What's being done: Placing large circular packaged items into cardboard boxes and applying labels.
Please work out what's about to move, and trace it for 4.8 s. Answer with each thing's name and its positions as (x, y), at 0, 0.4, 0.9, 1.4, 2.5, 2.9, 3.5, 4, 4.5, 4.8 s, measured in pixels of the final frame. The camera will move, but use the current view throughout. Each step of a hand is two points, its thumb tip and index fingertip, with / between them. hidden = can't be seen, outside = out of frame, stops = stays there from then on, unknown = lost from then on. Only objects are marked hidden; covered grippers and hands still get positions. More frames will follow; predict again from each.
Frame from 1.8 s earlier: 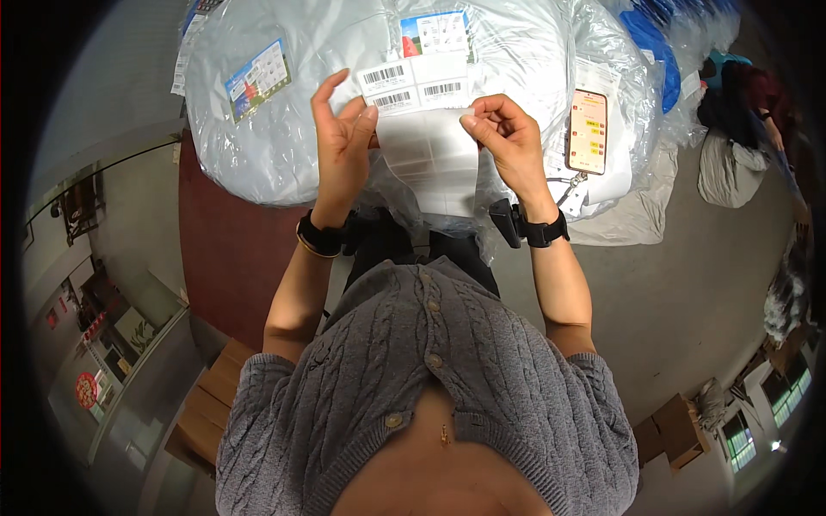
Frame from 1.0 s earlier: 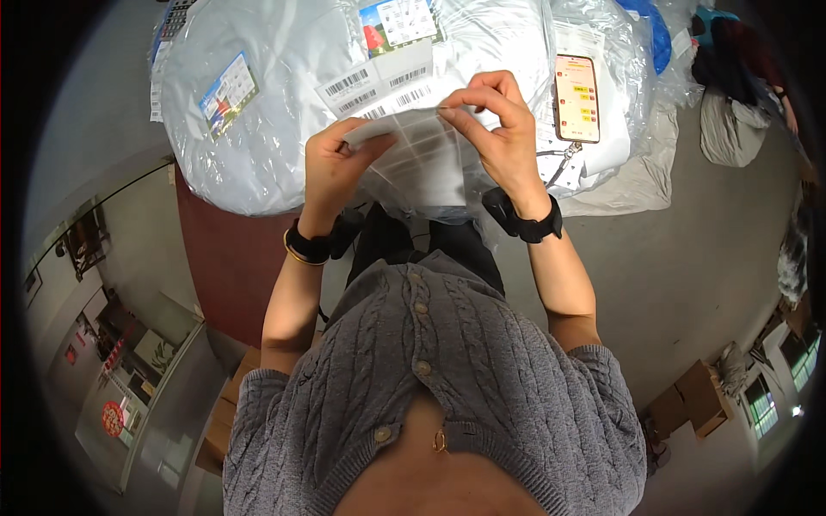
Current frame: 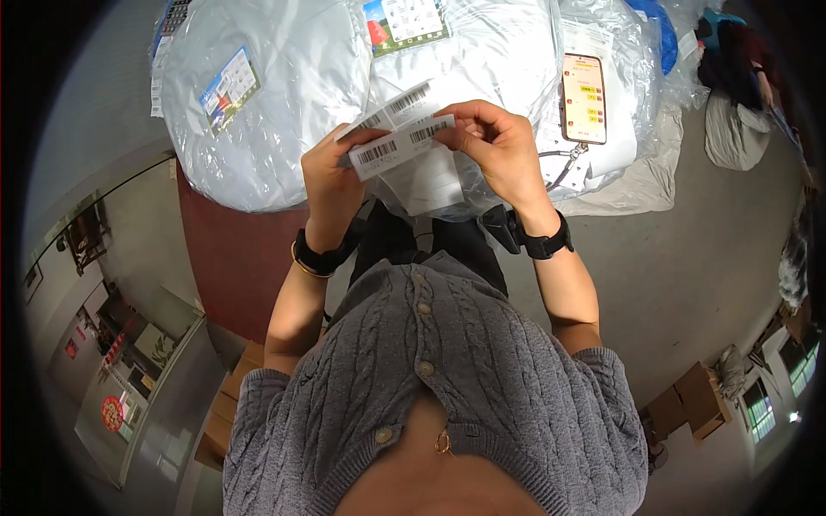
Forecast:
white barcode label sheet: (407, 144) (397, 158) (393, 152) (395, 158) (274, 187) (244, 194) (241, 203) (248, 198) (307, 211) (216, 170)
small barcode sticker: (431, 132) (403, 153) (400, 143) (402, 141) (427, 21) (418, 31) (395, 16) hidden hidden hidden
round gray plastic-wrapped package: (262, 95) (262, 95) (262, 95) (262, 95) (271, 93) (261, 98) (262, 111) (249, 97) (385, 54) (401, 55)
left hand: (374, 150)/(383, 133) (366, 174)/(369, 159) (356, 170)/(358, 153) (368, 170)/(368, 155) (261, 213)/(275, 201) (225, 217)/(236, 211) (216, 225)/(227, 219) (221, 224)/(234, 215) (286, 230)/(294, 224) (180, 183)/(183, 186)
right hand: (446, 140)/(441, 121) (425, 145)/(425, 133) (412, 152)/(415, 134) (420, 137)/(420, 124) (426, 64)/(451, 29) (428, 43)/(437, 31) (386, 18)/(406, 9) (293, 60)/(314, 39) (516, 66)/(521, 51) (540, 57)/(547, 48)

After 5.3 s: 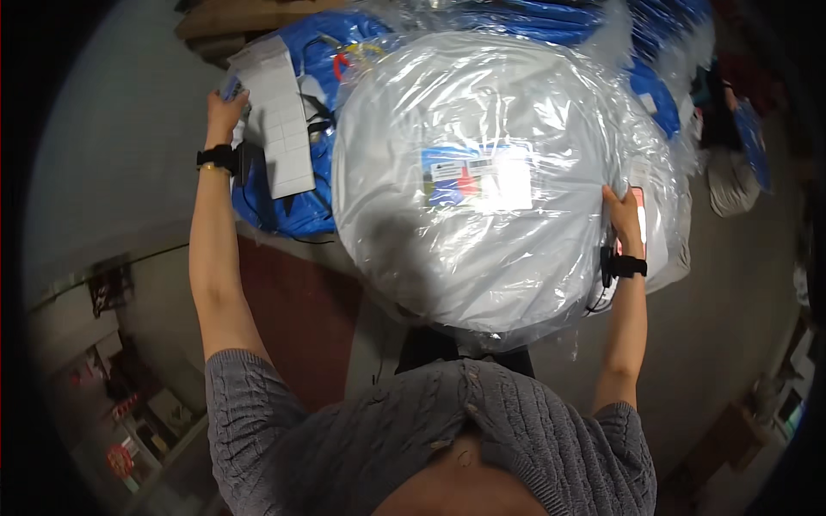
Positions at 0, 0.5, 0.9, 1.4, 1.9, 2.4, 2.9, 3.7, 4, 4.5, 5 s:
white barcode label sheet: (277, 116) (307, 100) (307, 100) (307, 100) (307, 100) (307, 100) (307, 100) hidden hidden hidden hidden
round gray plastic-wrapped package: (475, 181) (496, 178) (503, 189) (499, 199) (482, 199) (572, 244) outside outside outside outside outside
left hand: (247, 92)/(231, 92) (355, 185)/(368, 194) (335, 210)/(352, 214) (328, 230)/(352, 234) (329, 229)/(355, 229) (370, 188)/(405, 191) (641, 485)/(641, 463) outside outside outside outside
right hand: (606, 189)/(611, 180) (603, 196)/(621, 205) (592, 200)/(610, 205) (590, 187)/(606, 181) (583, 187)/(601, 180) (628, 391)/(632, 372) outside unknown

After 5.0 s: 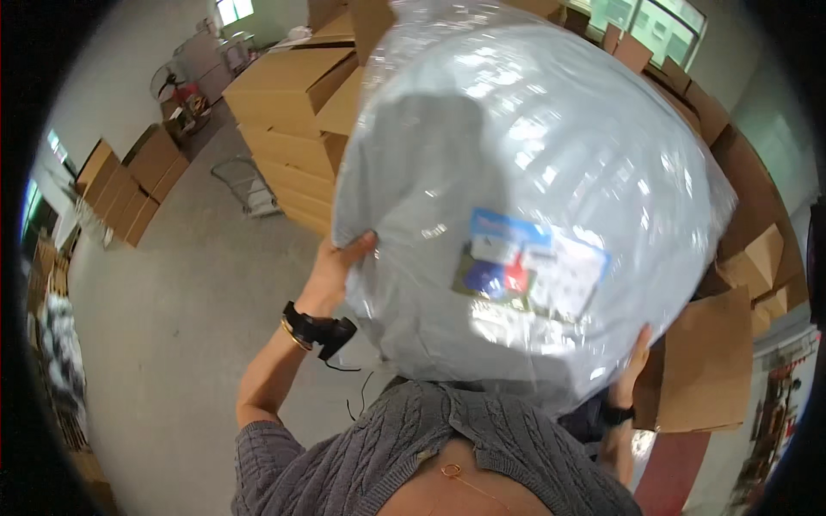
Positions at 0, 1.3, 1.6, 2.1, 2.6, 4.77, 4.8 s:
round gray plastic-wrapped package: (523, 213) (474, 74) (472, 77) (465, 75) (465, 76) (467, 55) (468, 54)
left hand: (370, 237)/(375, 230) (401, 37)/(393, 44) (425, 107)/(441, 99) (402, 105)/(409, 107) (401, 91)/(404, 91) (482, 79)/(487, 75) (483, 78)/(488, 74)
right hand: (647, 328)/(628, 317) (537, 69)/(535, 77) (506, 99)/(518, 97) (495, 115)/(509, 127) (500, 77)/(516, 96) (507, 93)/(516, 96) (507, 95)/(516, 96)

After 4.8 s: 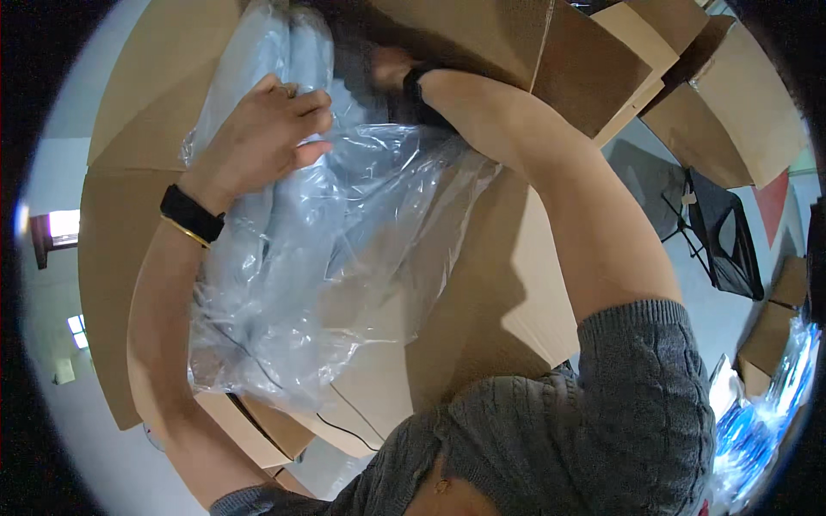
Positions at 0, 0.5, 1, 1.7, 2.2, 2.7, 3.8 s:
round gray plastic-wrapped package: (243, 161) (258, 138) (258, 143) (250, 145) (258, 139) (240, 185) (275, 167)
round gray plastic-wrapped package: (307, 168) (325, 153) (325, 156) (311, 161) (321, 153) (323, 172) hidden
left hand: (324, 144)/(317, 126) (314, 140)/(308, 126) (322, 145)/(314, 132) (321, 152)/(316, 137) (329, 137)/(322, 126) (252, 145)/(255, 119) (269, 306)/(260, 307)
right hand: (344, 75)/(351, 57) (329, 68)/(335, 85) (349, 106)/(365, 99) (339, 69)/(353, 45) (343, 54)/(358, 39) (323, 67)/(323, 55) (363, 181)/(401, 165)

